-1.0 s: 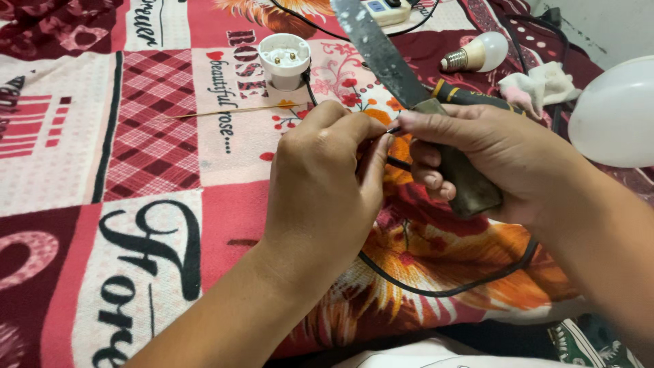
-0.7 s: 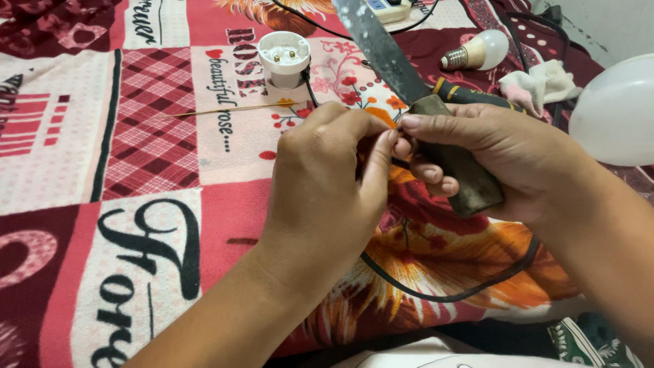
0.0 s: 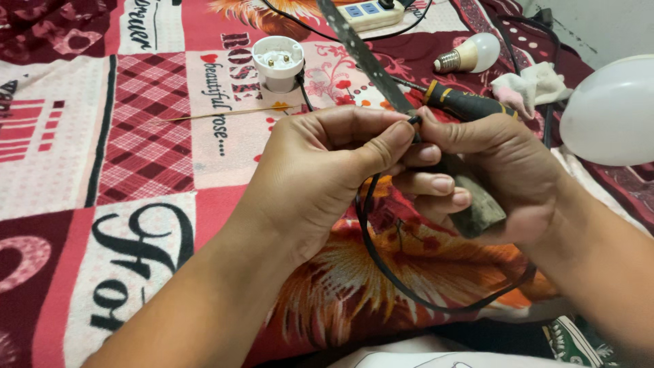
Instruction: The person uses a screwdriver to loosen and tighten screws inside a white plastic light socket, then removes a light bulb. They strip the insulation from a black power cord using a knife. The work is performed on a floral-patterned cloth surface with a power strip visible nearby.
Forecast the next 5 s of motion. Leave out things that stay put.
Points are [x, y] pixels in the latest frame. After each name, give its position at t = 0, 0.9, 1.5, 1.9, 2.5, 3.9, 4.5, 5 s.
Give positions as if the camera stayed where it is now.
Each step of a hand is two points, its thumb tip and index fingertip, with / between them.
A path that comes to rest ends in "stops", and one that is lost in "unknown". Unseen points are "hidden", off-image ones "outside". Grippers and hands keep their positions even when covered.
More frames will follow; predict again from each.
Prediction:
knife with worn handle: [399, 100] [398, 118] [430, 90] [413, 109] [392, 134] [380, 141] [400, 132] [391, 126]
black power cord: [393, 280] [387, 284] [388, 288] [388, 265] [389, 236] [386, 255] [383, 272] [387, 276]
left hand: [405, 130]/[415, 126] [397, 149]/[391, 142] [392, 150]/[393, 157] [356, 132]/[357, 141] [343, 131]/[346, 141] [353, 143]/[351, 161] [377, 145]/[371, 162] [398, 152]/[396, 176]
right hand: [432, 114]/[415, 138] [418, 139]/[406, 157] [420, 130]/[420, 149] [427, 152]/[433, 167] [418, 183]/[432, 176] [399, 177]/[409, 171] [422, 137]/[417, 126] [422, 142]/[403, 151]

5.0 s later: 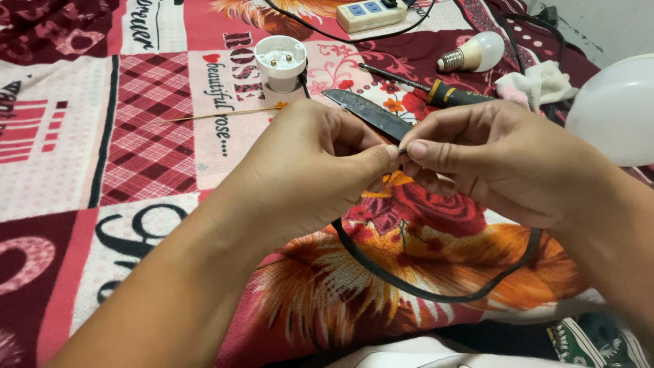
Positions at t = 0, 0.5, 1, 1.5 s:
black power cord: [388, 277] [387, 257] [387, 280] [393, 296]
left hand: [398, 152]/[397, 177] [384, 151]/[382, 170] [391, 153]/[385, 168] [389, 154]/[381, 150]
right hand: [423, 143]/[404, 152] [414, 164]/[419, 157] [410, 158]/[405, 146] [413, 135]/[432, 161]

